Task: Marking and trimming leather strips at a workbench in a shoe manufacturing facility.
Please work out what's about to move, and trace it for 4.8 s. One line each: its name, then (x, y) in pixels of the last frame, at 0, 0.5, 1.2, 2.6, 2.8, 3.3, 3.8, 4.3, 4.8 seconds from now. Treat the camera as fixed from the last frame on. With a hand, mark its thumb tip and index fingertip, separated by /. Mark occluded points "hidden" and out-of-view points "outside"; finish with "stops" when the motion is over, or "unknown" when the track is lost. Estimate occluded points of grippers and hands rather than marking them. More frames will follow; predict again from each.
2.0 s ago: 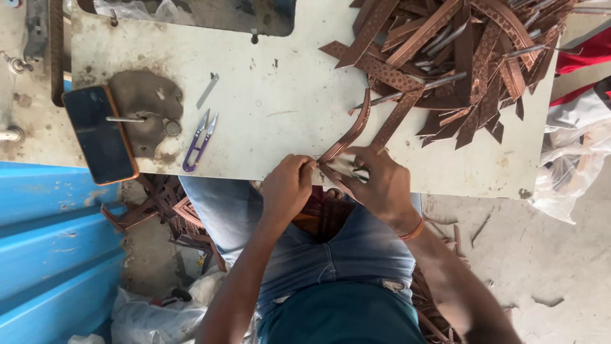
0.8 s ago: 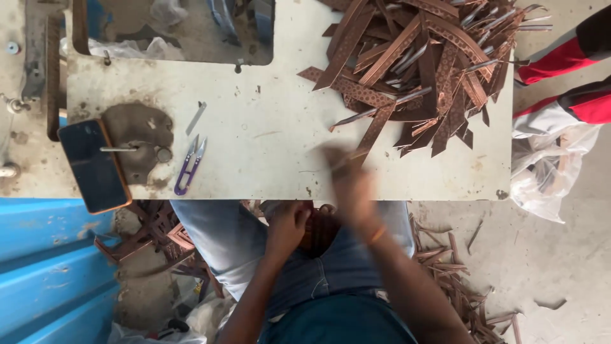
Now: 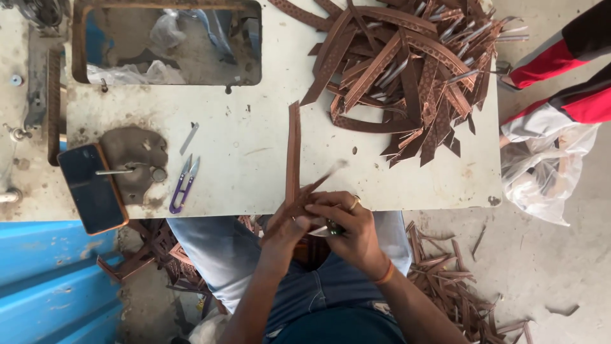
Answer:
dark green thread snips: (327, 229) (335, 195) (337, 166) (334, 164) (328, 168) (327, 163) (330, 189) (351, 182) (326, 180)
brown V-shaped leather strap: (294, 196) (301, 181) (305, 169) (305, 167) (306, 170) (308, 167) (309, 171) stops
left hand: (304, 215)/(313, 188) (300, 191)/(308, 197) (298, 185)/(301, 176) (304, 189)/(306, 182) (314, 189)/(306, 185) (317, 188)/(303, 177) (311, 183)/(307, 187) stops
right hand: (318, 224)/(310, 206) (322, 195)/(327, 185) (318, 167)/(325, 171) (316, 163)/(328, 150) (318, 167)/(323, 162) (315, 161)/(318, 150) (324, 189)/(328, 178) (330, 188)/(338, 163) (330, 182)/(325, 178)

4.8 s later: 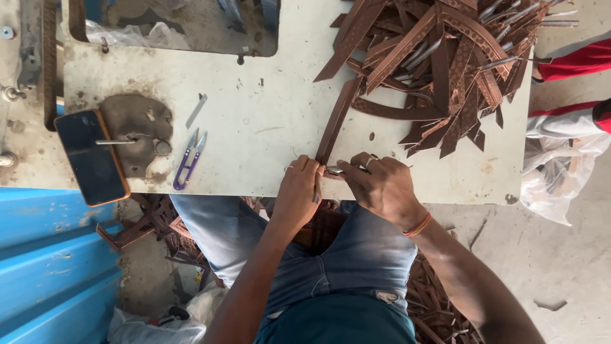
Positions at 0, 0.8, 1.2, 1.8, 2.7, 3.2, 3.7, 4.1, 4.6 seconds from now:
brown V-shaped leather strap: (324, 159) (325, 162) (324, 160) (327, 163) (324, 163) (325, 164) (325, 165) (327, 164) (313, 165)
left hand: (322, 169)/(318, 172) (321, 176)/(321, 171) (322, 176)/(322, 169) (321, 179)/(321, 172) (315, 176)/(313, 172) (313, 183)/(313, 172) (316, 186)/(316, 175) (312, 183)/(313, 176) (302, 175)/(302, 175)
right hand: (345, 173)/(339, 168) (346, 173)/(342, 169) (348, 170)/(340, 162) (347, 168)/(343, 170) (346, 175)/(345, 167) (342, 173)/(338, 170) (350, 170)/(328, 162) (334, 175)/(345, 163) (334, 176)/(336, 163)

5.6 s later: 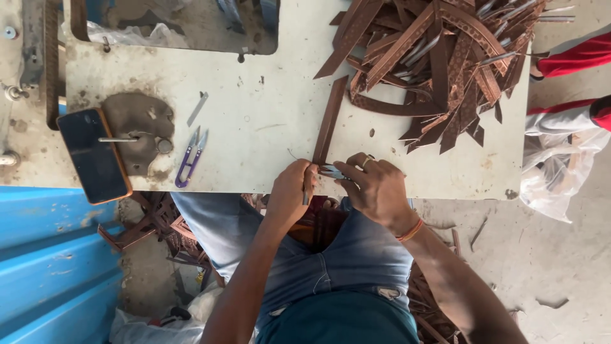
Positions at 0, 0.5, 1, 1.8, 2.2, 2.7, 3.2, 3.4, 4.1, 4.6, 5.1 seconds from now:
dark green thread snips: (334, 173) (331, 170) (328, 170) (341, 183) (344, 174) (325, 175) (329, 180) (323, 181) (357, 194) (359, 203) (361, 214)
brown V-shaped leather strap: (320, 161) (320, 160) (323, 161) (324, 168) (323, 166) (323, 168) (321, 168) (320, 169) (349, 176) hidden hidden
brown V-shaped leather strap: (436, 109) (436, 109) (436, 109) (436, 109) (436, 109) (436, 109) (436, 109) (436, 109) (436, 109) (434, 123) (346, 178)
left hand: (312, 170)/(313, 173) (313, 172)/(314, 172) (314, 179)/(318, 172) (299, 179)/(307, 184) (307, 172)/(307, 171) (304, 177)/(309, 181) (301, 176)/(306, 178) (300, 176)/(307, 177) (273, 222)/(278, 224) (300, 211)/(296, 205) (335, 192)/(349, 172)
right hand: (338, 177)/(338, 167) (336, 170)/(335, 167) (340, 168)/(331, 164) (351, 185)/(342, 172) (334, 179)/(343, 161) (326, 182)/(326, 172) (328, 184)/(329, 173) (324, 184)/(323, 177) (348, 200)/(346, 182) (419, 135)/(427, 122) (363, 206)/(363, 201)

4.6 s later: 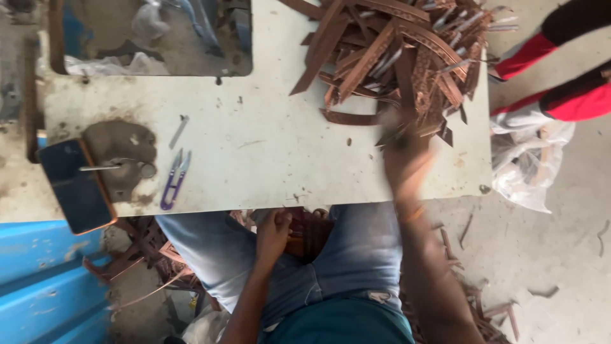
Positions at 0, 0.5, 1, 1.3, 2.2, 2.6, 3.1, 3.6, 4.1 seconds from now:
dark green thread snips: (339, 199) (341, 208) (348, 184) (329, 158) (322, 182) (333, 179) (344, 173) (315, 171) (315, 172)
brown V-shaped leather strap: (401, 118) (322, 174) (296, 172) (300, 170) (301, 159) (306, 164) stops
left hand: (289, 217)/(285, 212) (313, 190)/(326, 170) (301, 170)/(296, 176) (300, 174)/(303, 176) (310, 182)/(306, 167) (310, 170)/(303, 167) (303, 177)/(303, 173) stops
right hand: (389, 130)/(395, 117) (342, 201)/(342, 195) (334, 184)/(339, 176) (319, 160)/(326, 160) (316, 179)/(315, 170) (339, 183)/(337, 169) (328, 183)/(335, 161) (322, 175)/(317, 166) (324, 174)/(318, 168)

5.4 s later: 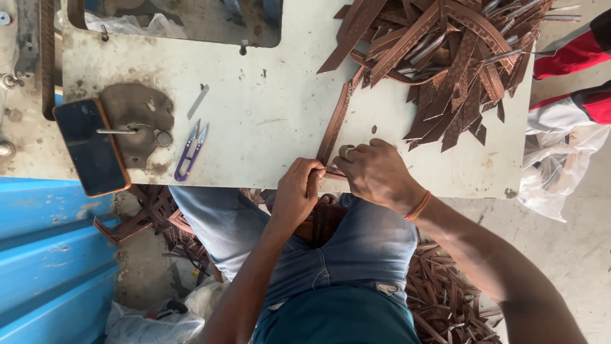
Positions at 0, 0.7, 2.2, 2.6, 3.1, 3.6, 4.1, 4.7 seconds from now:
dark green thread snips: (334, 167) (351, 173) (332, 169) (328, 170) (339, 178) (347, 175) (333, 171) (328, 173)
left hand: (319, 171)/(321, 166) (328, 171)/(323, 172) (314, 172)/(313, 169) (316, 174)/(315, 168) (316, 173)/(315, 169) (310, 172)/(311, 166) (319, 172)/(313, 172) (317, 174)/(311, 175)
right hand: (345, 169)/(343, 165) (349, 168)/(358, 164) (341, 170)/(339, 167) (347, 168)/(336, 157) (336, 174)/(342, 166) (343, 176)/(345, 163) (339, 173)/(340, 168) (335, 174)/(332, 170)

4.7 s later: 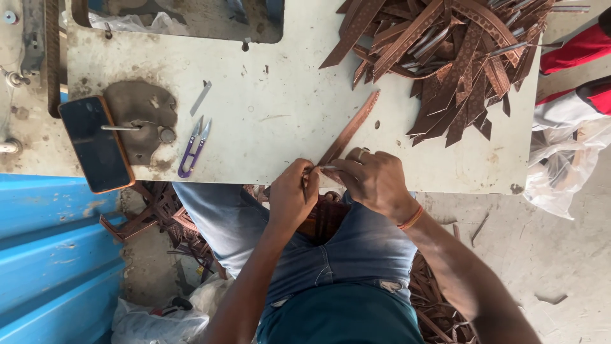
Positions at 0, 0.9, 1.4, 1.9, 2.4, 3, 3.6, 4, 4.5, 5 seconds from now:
dark green thread snips: (330, 168) (338, 176) (280, 233) (415, 49) (378, 5) (394, 172) (368, 173) (392, 192) (397, 208) (360, 179)
brown V-shaped leather strap: (327, 160) (330, 164) (268, 194) hidden hidden hidden hidden hidden hidden hidden
brown V-shaped leather strap: hidden hidden hidden hidden hidden (382, 144) (286, 184) (296, 133) (316, 190) (340, 156)
brown V-shaped leather strap: (353, 27) (353, 27) (353, 27) (353, 27) (369, 9) (356, 90) (271, 92) stops
left hand: (319, 170)/(313, 171) (311, 171)/(305, 172) (311, 217)/(303, 219) (316, 204)/(310, 205) (318, 206)/(312, 206) (337, 177)/(347, 169) (287, 183)/(288, 177) (294, 131)/(288, 118) (313, 182)/(327, 178) (334, 163)/(328, 146)
right hand: (337, 170)/(334, 165) (334, 178)/(342, 166) (292, 238)/(263, 225) (408, 38)/(408, 44) (377, 28)/outside (384, 151)/(393, 140) (362, 172)/(367, 157) (378, 184)/(379, 174) (384, 193)/(388, 177) (349, 182)/(341, 181)

